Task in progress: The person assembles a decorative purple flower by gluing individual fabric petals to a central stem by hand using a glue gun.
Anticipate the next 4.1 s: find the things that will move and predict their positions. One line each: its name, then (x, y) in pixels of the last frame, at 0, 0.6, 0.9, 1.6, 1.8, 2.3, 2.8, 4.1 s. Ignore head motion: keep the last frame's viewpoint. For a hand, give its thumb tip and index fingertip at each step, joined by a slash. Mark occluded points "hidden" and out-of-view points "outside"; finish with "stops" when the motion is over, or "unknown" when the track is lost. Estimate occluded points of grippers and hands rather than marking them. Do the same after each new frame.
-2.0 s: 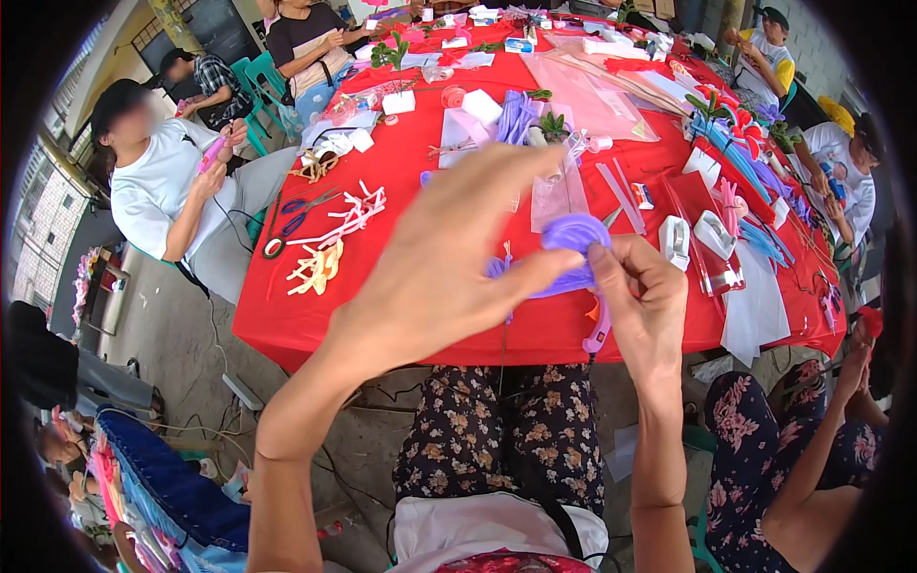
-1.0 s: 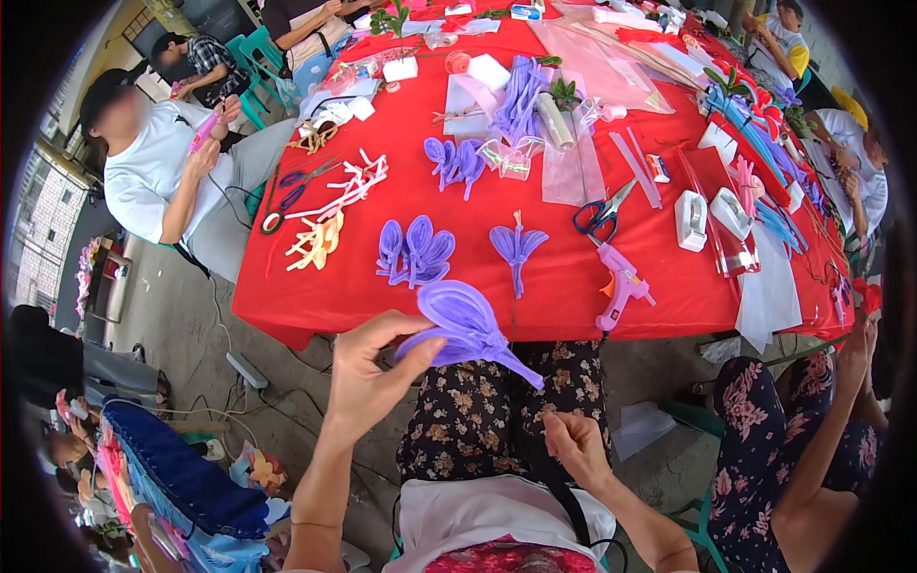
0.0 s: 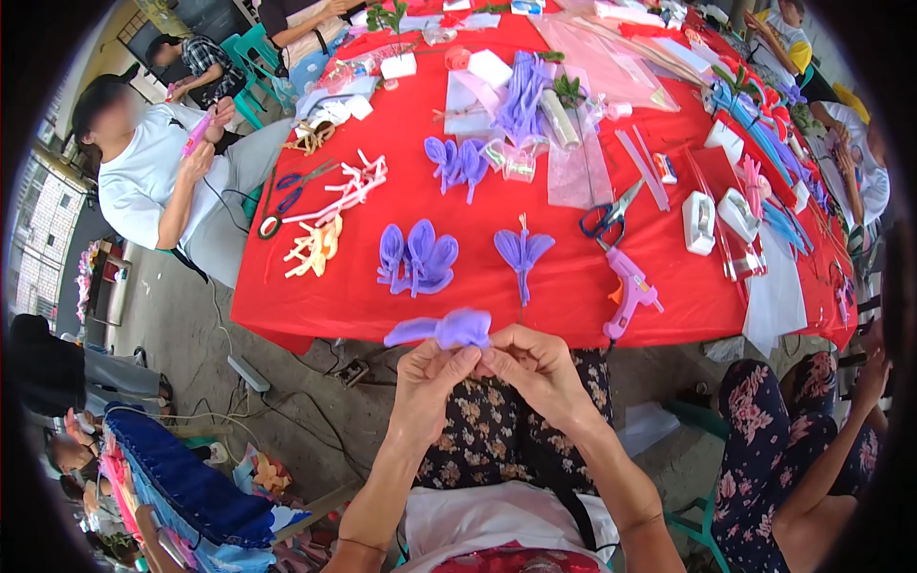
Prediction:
purple two-petal piece: (451, 331) (373, 313) (376, 320) (371, 325) (396, 318) (448, 294) (478, 320) (573, 497)
purple flower on wire stem: (523, 255) (524, 251) (520, 254) (528, 247) (515, 243) (568, 233) (576, 269) (675, 422)
left hand: (472, 348)/(478, 343) (394, 334)/(403, 327) (400, 340)/(409, 337) (395, 347)/(403, 346) (421, 343)/(431, 341) (482, 322)/(480, 299) (516, 336)/(508, 306) (567, 433)/(580, 418)
right hand: (491, 353)/(479, 352) (531, 281)/(543, 288) (539, 299)/(543, 300) (529, 271)/(541, 274) (532, 278)/(534, 282) (568, 288)/(567, 268) (579, 312)/(568, 281) (596, 416)/(596, 403)

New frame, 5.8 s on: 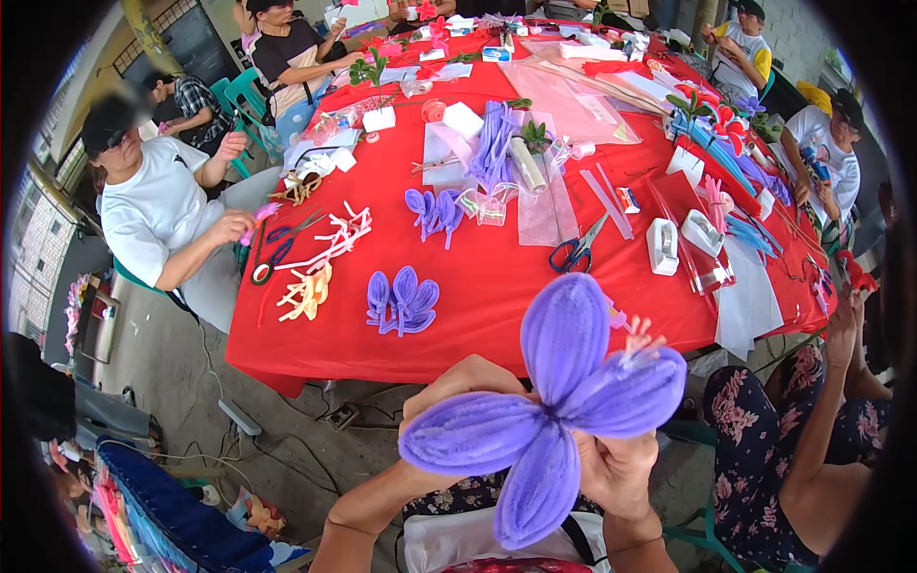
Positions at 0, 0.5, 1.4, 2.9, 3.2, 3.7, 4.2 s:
purple two-petal piece: (509, 456) (503, 452) (470, 327) (463, 314) (465, 313) (479, 322) (479, 320)
purple flower on wire stem: (599, 365) (610, 380) (542, 276) (540, 301) (551, 306) (570, 319) (526, 340)
left hand: (526, 430)/(523, 396) (533, 425)/(520, 395) (502, 324)/(499, 308) (472, 329)/(458, 332) (475, 331)/(467, 329) (487, 339)/(470, 329) (499, 365)/(505, 357)
right hand: (551, 428)/(559, 411) (544, 427)/(553, 389) (526, 321)/(524, 321) (538, 329)/(529, 330) (551, 337)/(540, 338) (571, 351)/(559, 352) (529, 377)/(516, 380)

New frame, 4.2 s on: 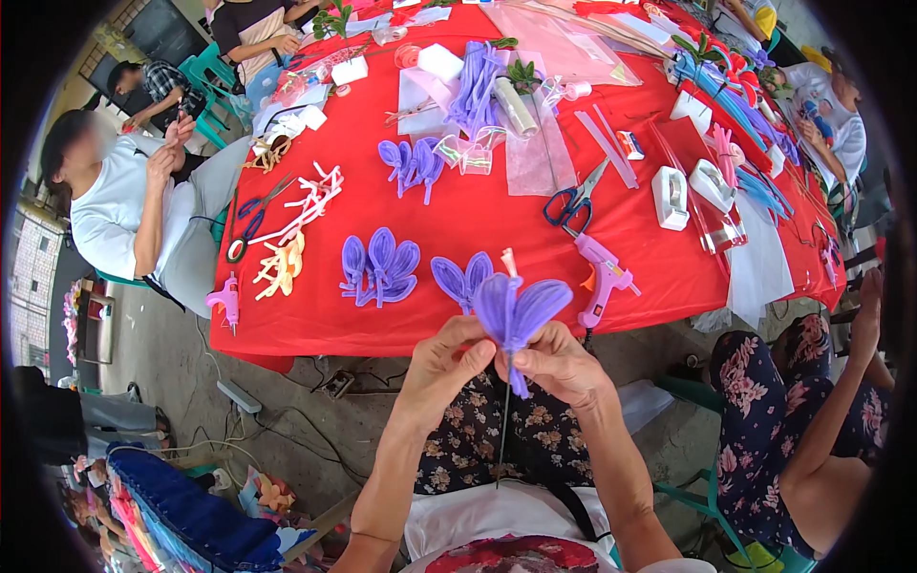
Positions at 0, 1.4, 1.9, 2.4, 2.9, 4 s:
purple flower on wire stem: (517, 312) (391, 302) (354, 296) (373, 292) (417, 291) (446, 302)
pink hot glue gun: (606, 274) (612, 288) (555, 293) (597, 280) (587, 290) (590, 328)
left hand: (487, 344)/(494, 332) (403, 350)/(419, 335) (366, 342)/(381, 329) (390, 337)/(407, 323) (427, 341)/(442, 323) (468, 357)/(467, 336)
right hand: (522, 357)/(507, 360) (602, 316)/(580, 300) (562, 360)/(548, 331) (604, 353)/(590, 319) (603, 370)/(584, 324) (500, 385)/(512, 366)

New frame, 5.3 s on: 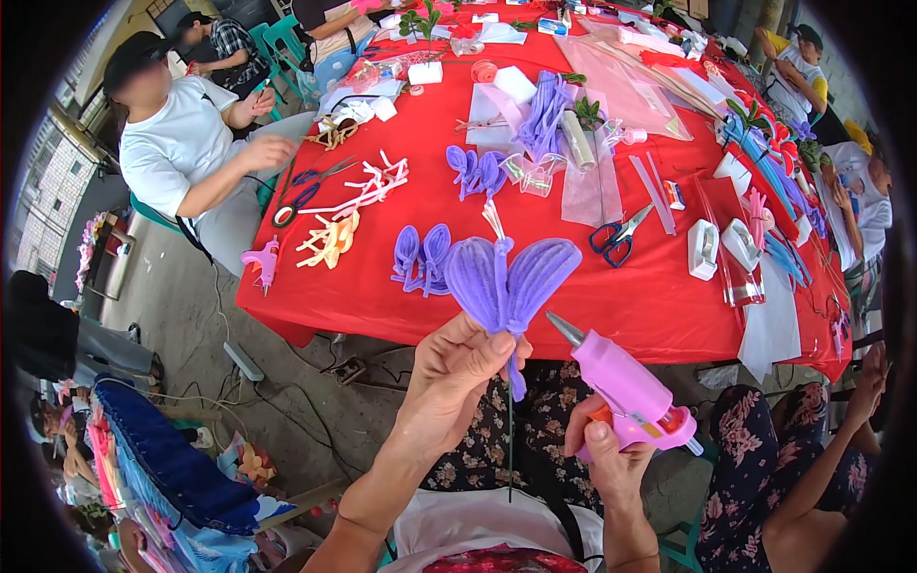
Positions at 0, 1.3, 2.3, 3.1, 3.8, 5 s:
purple flower on wire stem: (506, 288) (517, 292) (523, 288) stops
left hand: (500, 341)/(515, 323) (512, 348)/(524, 332) (514, 345)/(526, 320) (525, 356)/(535, 323) (533, 365)/(537, 326) (533, 360)/(540, 327)

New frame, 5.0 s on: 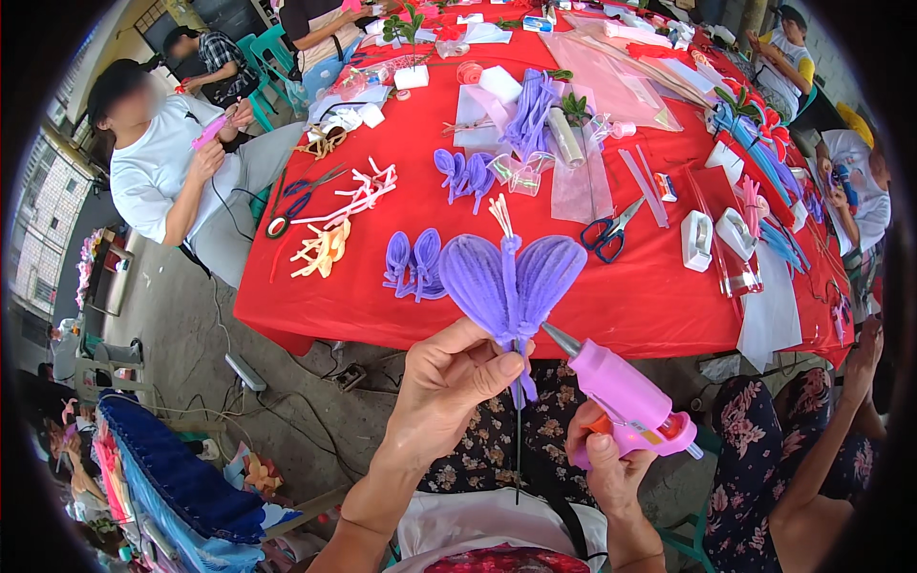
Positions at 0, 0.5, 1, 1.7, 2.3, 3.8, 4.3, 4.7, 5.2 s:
pink hot glue gun: (625, 398) (623, 401) (619, 402) (637, 393) (640, 389) (621, 405) (646, 382) stops
right hand: (584, 438)/(588, 414) (579, 441)/(584, 419) (579, 442)/(582, 423) (606, 437)/(597, 406) (603, 431)/(598, 410) (576, 449)/(585, 423) (619, 428)/(605, 395) (614, 424)/(606, 401) (617, 431)/(605, 414)

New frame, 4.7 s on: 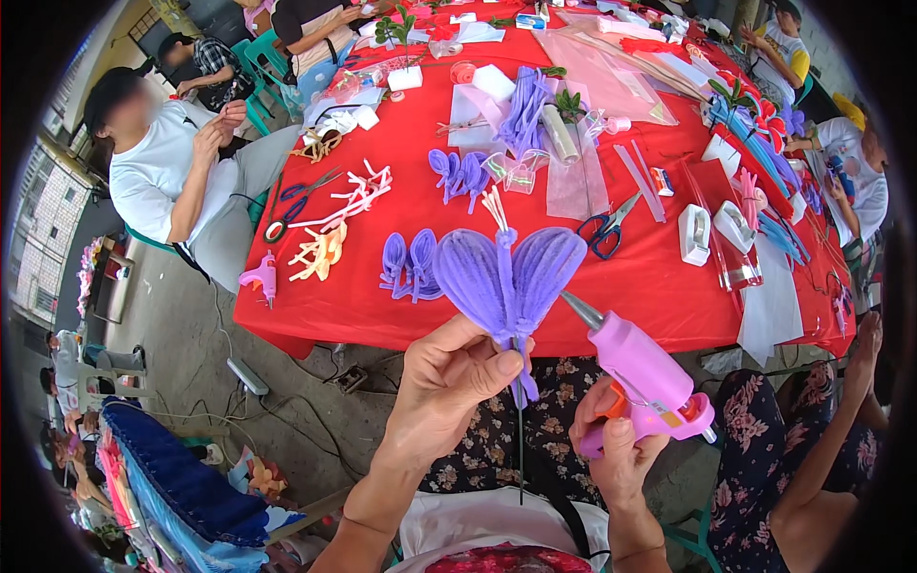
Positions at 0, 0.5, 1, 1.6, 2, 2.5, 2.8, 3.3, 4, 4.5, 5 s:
purple flower on wire stem: (509, 282) (509, 282) (508, 281) (507, 279) (487, 270) (280, 192) (112, 191) (39, 359) (82, 298) (272, 285) (277, 287)
pink hot glue gun: (642, 377) (638, 378) (631, 385) (621, 395) (618, 419) (668, 324) (634, 305) (623, 303) (621, 295) stops
right hand: (609, 422)/(602, 399) (612, 429)/(601, 412) (601, 441)/(590, 399) (584, 441)/(582, 427) (590, 470)/(589, 426) (693, 326)/(652, 337) (654, 300)/(638, 317) (639, 290)/(633, 317) (645, 299)/(657, 312) (522, 311)/(540, 321) (613, 328)/(625, 322)

